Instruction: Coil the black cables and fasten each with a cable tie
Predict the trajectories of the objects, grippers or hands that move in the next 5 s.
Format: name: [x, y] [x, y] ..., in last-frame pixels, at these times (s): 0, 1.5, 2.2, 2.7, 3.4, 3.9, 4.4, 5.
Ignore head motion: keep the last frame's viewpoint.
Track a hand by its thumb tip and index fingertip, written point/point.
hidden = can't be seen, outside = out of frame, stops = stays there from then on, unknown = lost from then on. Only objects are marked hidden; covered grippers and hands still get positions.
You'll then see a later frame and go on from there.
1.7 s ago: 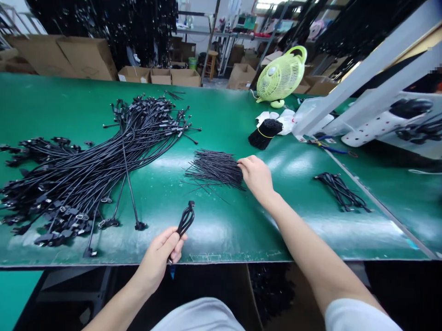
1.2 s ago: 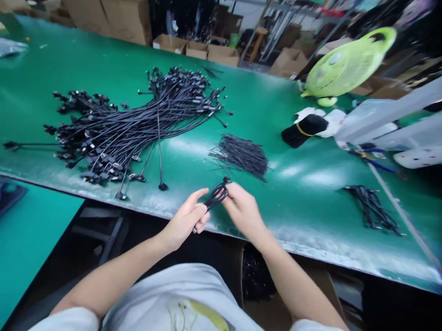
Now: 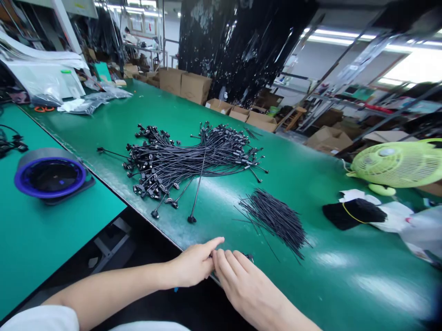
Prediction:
black cable with connectors: [215, 264] [214, 262] [236, 243] [376, 314] hidden hidden hidden hidden
black cable with connectors: [203, 167] [203, 167] [203, 167] [203, 167] [244, 186] [223, 161] [197, 209] [199, 192]
thin black cable tie: hidden [215, 261] [231, 249] hidden hidden hidden hidden hidden
left hand: [216, 259]/[223, 239] [219, 224]/[232, 266] [233, 251]/[235, 236] [217, 221]/[222, 205] [240, 272]/[253, 253] [164, 209]/[162, 221] [186, 210]/[188, 216] [166, 189]/[177, 187]
right hand: [230, 278]/[215, 258] [228, 265]/[222, 275] [235, 249]/[227, 252] [363, 304]/[344, 314] [251, 221]/[254, 199] [273, 113]/[271, 124] [230, 236]/[237, 243] [266, 245]/[258, 241]

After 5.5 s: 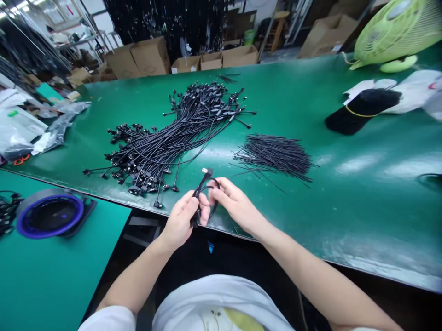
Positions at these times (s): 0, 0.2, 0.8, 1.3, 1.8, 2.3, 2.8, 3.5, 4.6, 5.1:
black cable with connectors: [204, 193] [203, 194] [228, 216] [231, 217] [230, 210] [241, 214] [235, 220] [244, 219] [237, 234] [241, 229]
left hand: [197, 197]/[206, 206] [193, 193]/[202, 209] [226, 227]/[222, 244] [227, 218]/[227, 235] [228, 211]/[230, 221] [236, 215]/[237, 232] [235, 215]/[235, 232] [238, 216]/[241, 238] [237, 226]/[236, 249] [240, 232]/[231, 245]
right hand: [214, 182]/[214, 182] [211, 189]/[216, 195] [250, 195]/[222, 194] [254, 169]/[225, 190] [246, 193]/[234, 191] [245, 216]/[241, 209] [240, 229]/[233, 210] [255, 216]/[246, 203] [241, 233]/[246, 235] [246, 233]/[249, 237]

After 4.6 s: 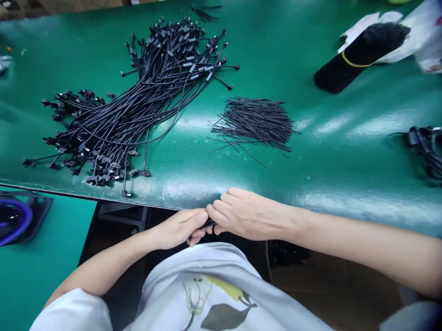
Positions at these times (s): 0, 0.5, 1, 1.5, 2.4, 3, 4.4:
black cable with connectors: [208, 223] [212, 216] [202, 180] [189, 173] [202, 189] [193, 169] [197, 194]
thin black cable tie: hidden hidden hidden [234, 135] [211, 158] [192, 178] [194, 202]
left hand: [208, 214]/[208, 235] [212, 217]/[205, 229] [197, 187]/[199, 200] [186, 178]/[193, 189] [201, 198]/[206, 203] [185, 179]/[202, 169] [195, 204]/[209, 196]
right hand: [213, 219]/[220, 218] [219, 217]/[223, 219] [220, 152]/[220, 154] [237, 136]/[236, 140] [199, 208]/[196, 202] [191, 181]/[198, 190] [194, 202]/[198, 212]

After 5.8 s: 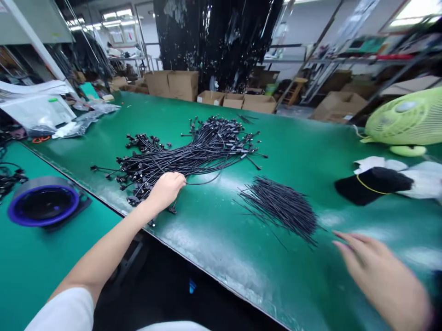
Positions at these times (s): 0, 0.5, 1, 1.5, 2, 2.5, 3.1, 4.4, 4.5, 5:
black cable with connectors: [207, 181] [237, 166] [223, 156] [228, 229] [208, 228] [218, 232] [216, 237] [224, 266] [225, 277] [228, 273]
left hand: [184, 185]/[185, 187] [162, 188]/[164, 191] [190, 187]/[192, 195] [208, 241]/[212, 251] [187, 221]/[189, 239] [215, 237]/[218, 245] [206, 229]/[212, 252] [229, 258]/[220, 274] [232, 272]/[222, 287] [247, 262]/[240, 279]
right hand: [322, 235]/[313, 215] [291, 133]/[286, 135] [291, 273]/[288, 270] [276, 234]/[279, 231] [315, 227]/[311, 227] [235, 275]/[236, 280] [232, 230]/[227, 244] [241, 264]/[223, 248] [239, 277]/[228, 269] [250, 264]/[241, 265]

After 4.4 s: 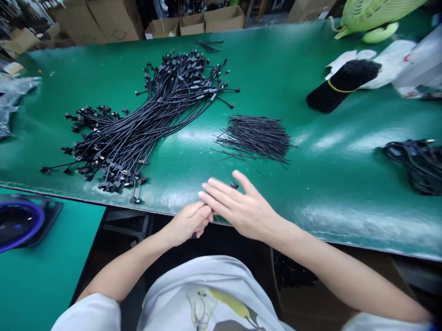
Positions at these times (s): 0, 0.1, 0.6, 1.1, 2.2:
black cable with connectors: [211, 211] [215, 219] [217, 215] [193, 174] [223, 192]
left hand: [212, 204]/[209, 219] [218, 214]/[213, 228] [228, 202]/[226, 216] [187, 167]/[198, 176] [220, 190]/[227, 206]
right hand: [224, 205]/[205, 198] [225, 215]/[215, 212] [232, 202]/[226, 205] [201, 201]/[199, 192] [228, 175]/[220, 179]

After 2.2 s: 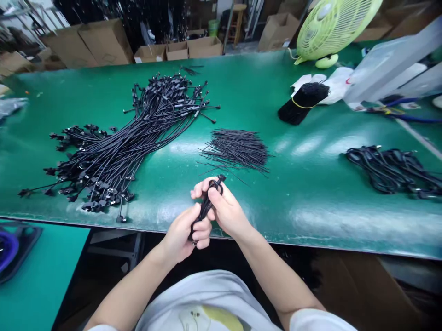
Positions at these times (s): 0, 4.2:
black cable with connectors: [206, 205] [174, 220]
left hand: [203, 203]/[212, 219] [186, 249]/[190, 221]
right hand: [208, 188]/[203, 192] [176, 224]/[179, 230]

